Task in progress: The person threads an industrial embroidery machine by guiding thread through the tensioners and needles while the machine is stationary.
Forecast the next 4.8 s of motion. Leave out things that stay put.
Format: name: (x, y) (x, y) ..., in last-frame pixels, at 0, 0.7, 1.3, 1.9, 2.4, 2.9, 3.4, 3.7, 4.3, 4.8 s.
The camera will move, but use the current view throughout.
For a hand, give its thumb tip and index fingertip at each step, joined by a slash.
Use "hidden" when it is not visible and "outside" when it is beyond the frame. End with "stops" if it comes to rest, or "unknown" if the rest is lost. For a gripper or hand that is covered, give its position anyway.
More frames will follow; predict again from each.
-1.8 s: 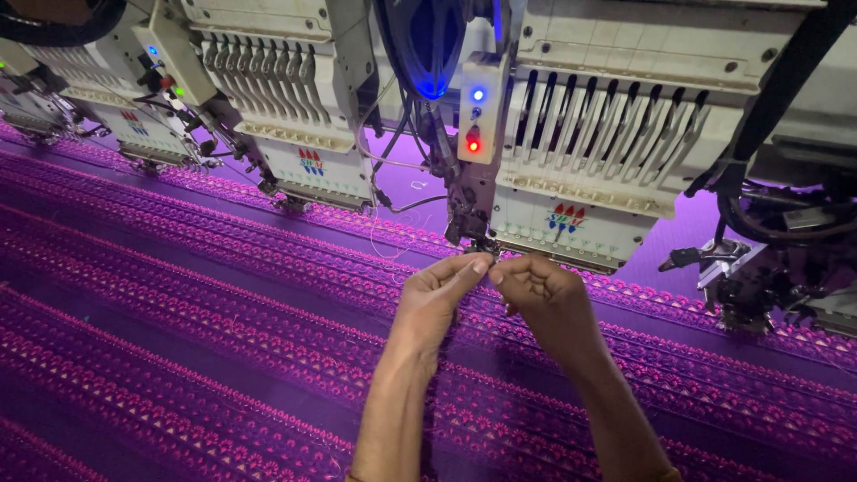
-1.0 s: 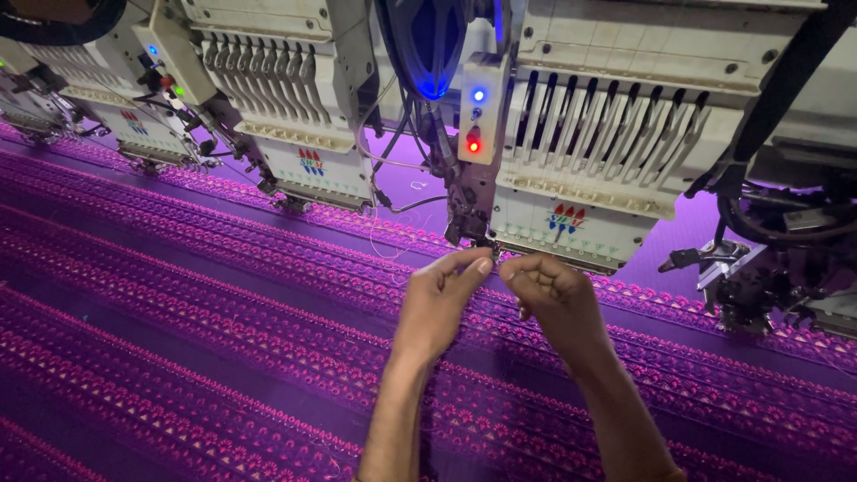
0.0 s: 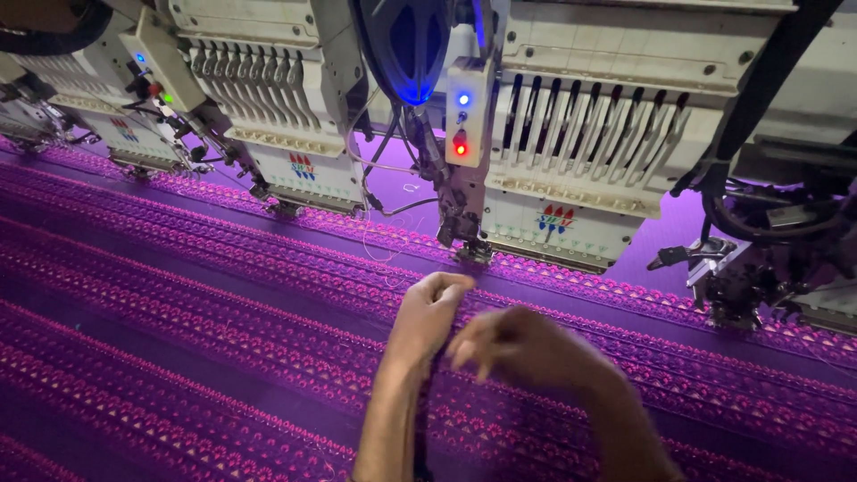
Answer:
thin pink embroidery thread: (463, 315) (468, 290) (484, 293) (494, 292) (485, 293) (462, 315) (473, 286) (472, 286) (462, 316) (471, 303)
left hand: (459, 287)/(475, 285) (446, 274)/(454, 270) (466, 315)/(478, 311) (478, 302)/(496, 312) (467, 280)/(477, 275) (472, 315)/(483, 311) (469, 285)/(479, 286) (447, 294)/(455, 298) (449, 295)/(478, 281) (451, 299)/(450, 296)
right hand: (470, 348)/(464, 355) (485, 312)/(478, 302) (500, 276)/(491, 268) (507, 281)/(497, 275) (514, 353)/(506, 335) (464, 336)/(460, 330) (490, 288)/(480, 282) (500, 275)/(490, 268) (477, 354)/(462, 362) (494, 313)/(491, 316)

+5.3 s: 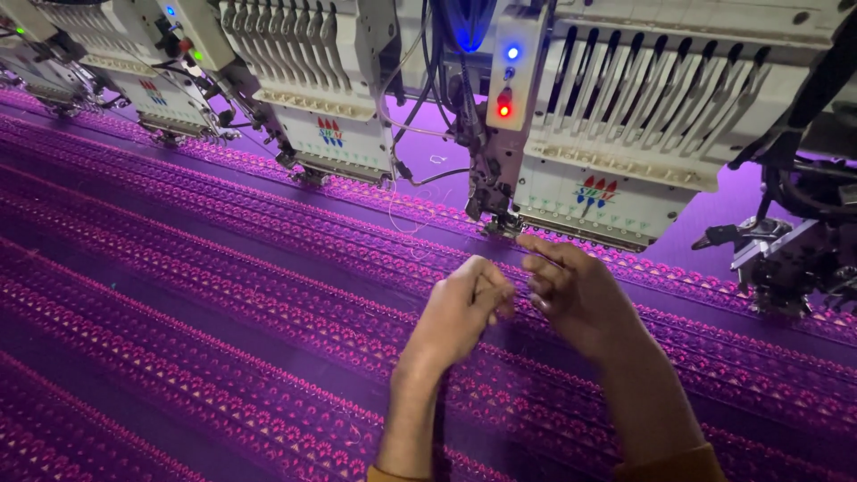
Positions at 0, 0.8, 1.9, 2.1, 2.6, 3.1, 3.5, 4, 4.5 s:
thin pink embroidery thread: (517, 274) (502, 261) (515, 268) (497, 281) (501, 260) (497, 264) (494, 251) (501, 263) (502, 255)
left hand: (504, 291)/(511, 289) (460, 289)/(474, 259) (509, 279)/(517, 281) (513, 278)/(511, 279) (494, 264)/(494, 272) (492, 255)/(495, 281) (468, 236)/(481, 277) (488, 261)/(500, 275) (490, 237)/(496, 287)
right hand: (544, 251)/(525, 240) (542, 268)/(530, 257) (504, 322)/(506, 225) (487, 308)/(490, 297) (520, 261)/(511, 262) (522, 275)/(506, 268) (529, 268)/(512, 262) (521, 273)/(506, 266) (526, 270)/(511, 261)

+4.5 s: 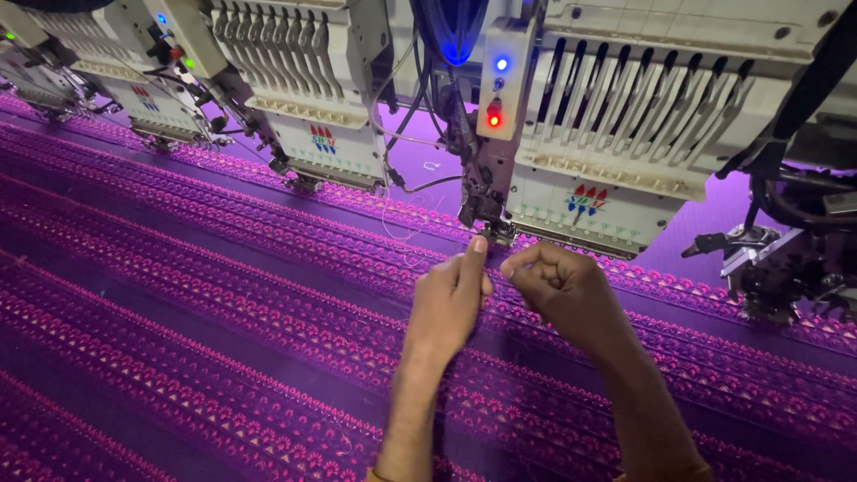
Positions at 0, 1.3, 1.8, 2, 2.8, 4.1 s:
thin pink embroidery thread: (495, 264) (506, 247) (515, 239) stops
left hand: (483, 246)/(490, 296) (484, 234)/(489, 248) (502, 242)/(509, 227) (504, 244)/(511, 225) (505, 245)/(511, 225) (506, 252)/(511, 230)
right hand: (519, 278)/(505, 270) (514, 266)/(519, 259) (524, 249)/(530, 251) stops

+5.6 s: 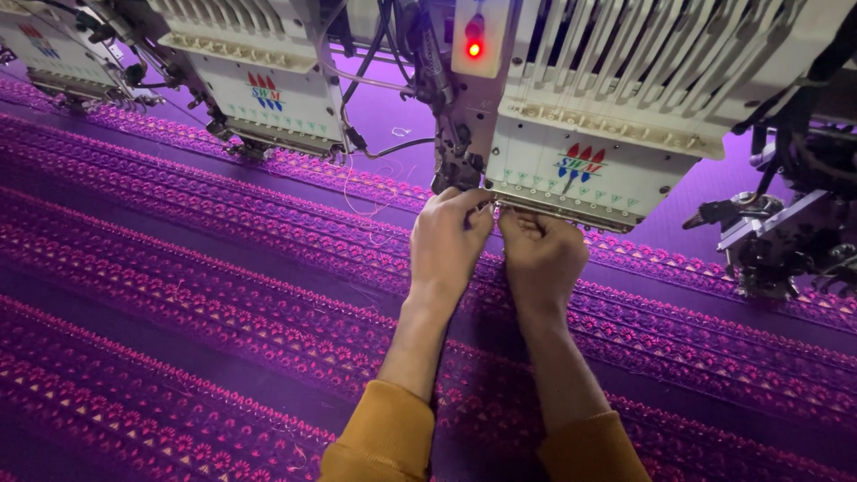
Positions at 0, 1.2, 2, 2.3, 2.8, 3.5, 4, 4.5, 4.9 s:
thin pink embroidery thread: (498, 210) (497, 217) (479, 221) (482, 234) (470, 246) (488, 247) (504, 257) (508, 226) (493, 215)
left hand: (488, 212)/(493, 202) (485, 220)/(477, 214) (449, 233)/(458, 221) (456, 246)/(465, 244) (415, 276)/(417, 273) (435, 300)/(453, 292) (472, 337)/(489, 329) (496, 298)/(507, 294) (405, 267)/(410, 256)
right hand: (510, 219)/(513, 223) (515, 237)/(508, 216) (507, 254)/(499, 235) (518, 243)/(494, 221) (514, 241)/(493, 219) (515, 245)/(507, 222) (547, 209)/(533, 230) (522, 206)/(514, 211) (525, 220)/(500, 213)

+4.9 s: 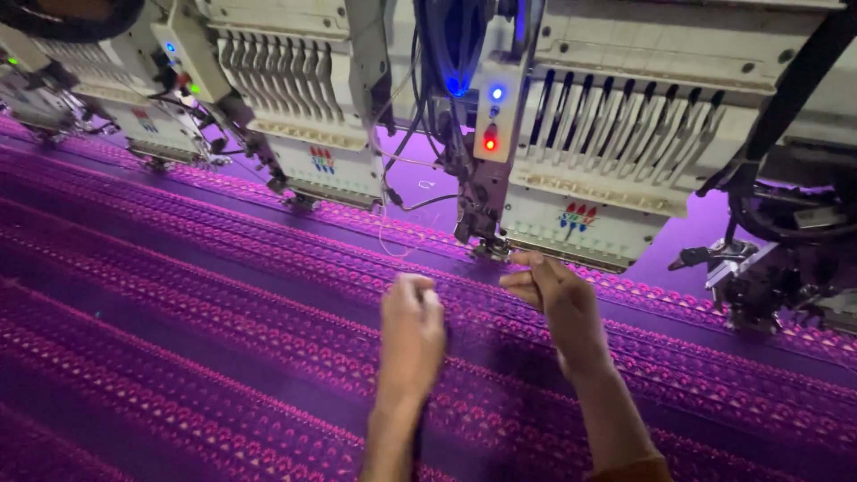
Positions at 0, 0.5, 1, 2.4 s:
left hand: (434, 300)/(438, 290) (505, 373)/(463, 317) (436, 357)/(456, 340) unknown
right hand: (533, 261)/(513, 255) (520, 285)/(501, 269) (483, 359)/(452, 307) unknown

